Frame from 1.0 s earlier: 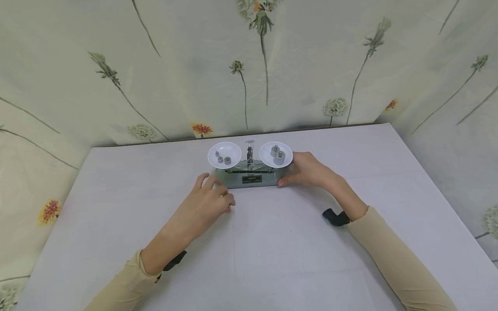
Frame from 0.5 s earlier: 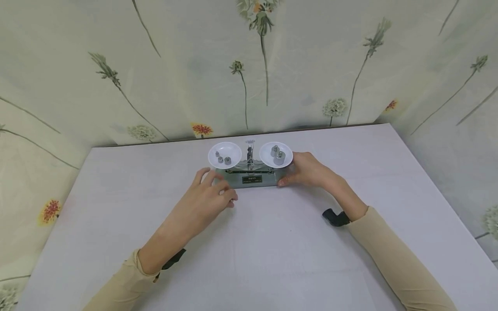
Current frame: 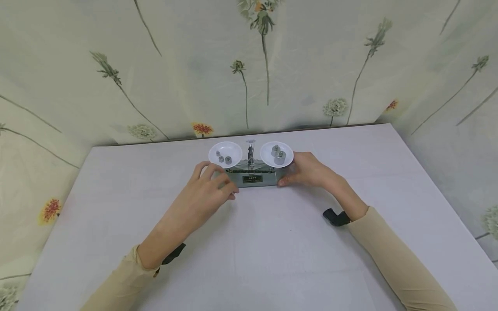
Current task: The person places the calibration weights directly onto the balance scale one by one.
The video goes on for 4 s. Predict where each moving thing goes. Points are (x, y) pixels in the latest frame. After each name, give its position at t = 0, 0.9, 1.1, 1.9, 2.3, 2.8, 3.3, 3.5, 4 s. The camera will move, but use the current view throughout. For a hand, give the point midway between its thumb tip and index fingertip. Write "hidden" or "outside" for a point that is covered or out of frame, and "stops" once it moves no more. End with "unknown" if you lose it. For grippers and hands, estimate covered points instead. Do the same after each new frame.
small silver calibration weight: (235, 194) (227, 178) (224, 172) (224, 156) (223, 149) (226, 148) (227, 152) stops
left hand: (243, 193) (237, 177) (234, 171) (232, 153) (235, 148) (238, 148) (241, 152) (240, 152) (236, 143)

